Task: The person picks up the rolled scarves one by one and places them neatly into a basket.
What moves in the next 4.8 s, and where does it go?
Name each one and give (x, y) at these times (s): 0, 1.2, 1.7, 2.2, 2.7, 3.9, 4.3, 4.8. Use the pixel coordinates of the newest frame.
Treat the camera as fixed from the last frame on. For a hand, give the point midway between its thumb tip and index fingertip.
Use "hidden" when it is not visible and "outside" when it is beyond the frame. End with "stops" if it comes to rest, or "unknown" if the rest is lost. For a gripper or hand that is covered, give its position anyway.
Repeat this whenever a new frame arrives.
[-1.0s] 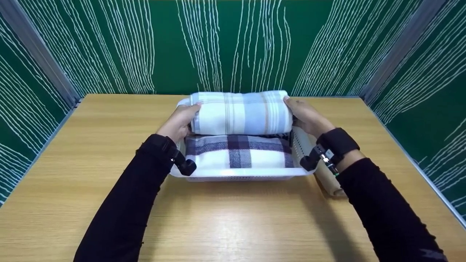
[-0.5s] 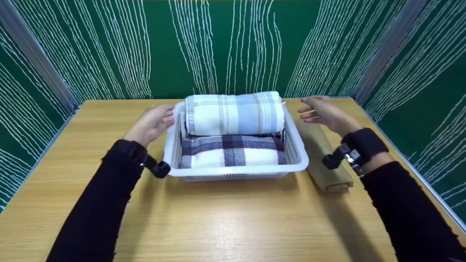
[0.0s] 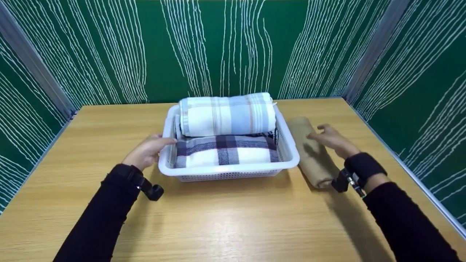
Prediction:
tan rolled scarf: (312, 151) (313, 161) (318, 175) (323, 187) (325, 197) (278, 209) (256, 210) (232, 209)
right hand: (322, 130) (320, 154) (324, 167) (327, 177) (332, 191) (288, 205) (265, 205) (240, 204)

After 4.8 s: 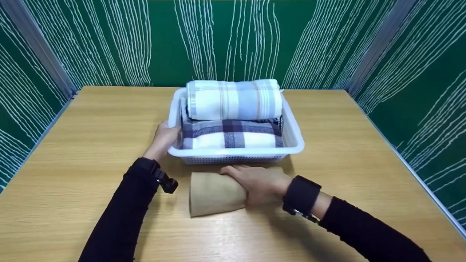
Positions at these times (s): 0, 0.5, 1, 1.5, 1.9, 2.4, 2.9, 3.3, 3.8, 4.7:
tan rolled scarf: (237, 191) (237, 191) (237, 191) (239, 189) (239, 190) (240, 197) (243, 183) (244, 151) (240, 122) (237, 127)
right hand: (244, 187) (256, 179) (297, 173) (289, 173) (283, 177) (287, 181) (294, 162) (298, 136) (290, 109) (282, 116)

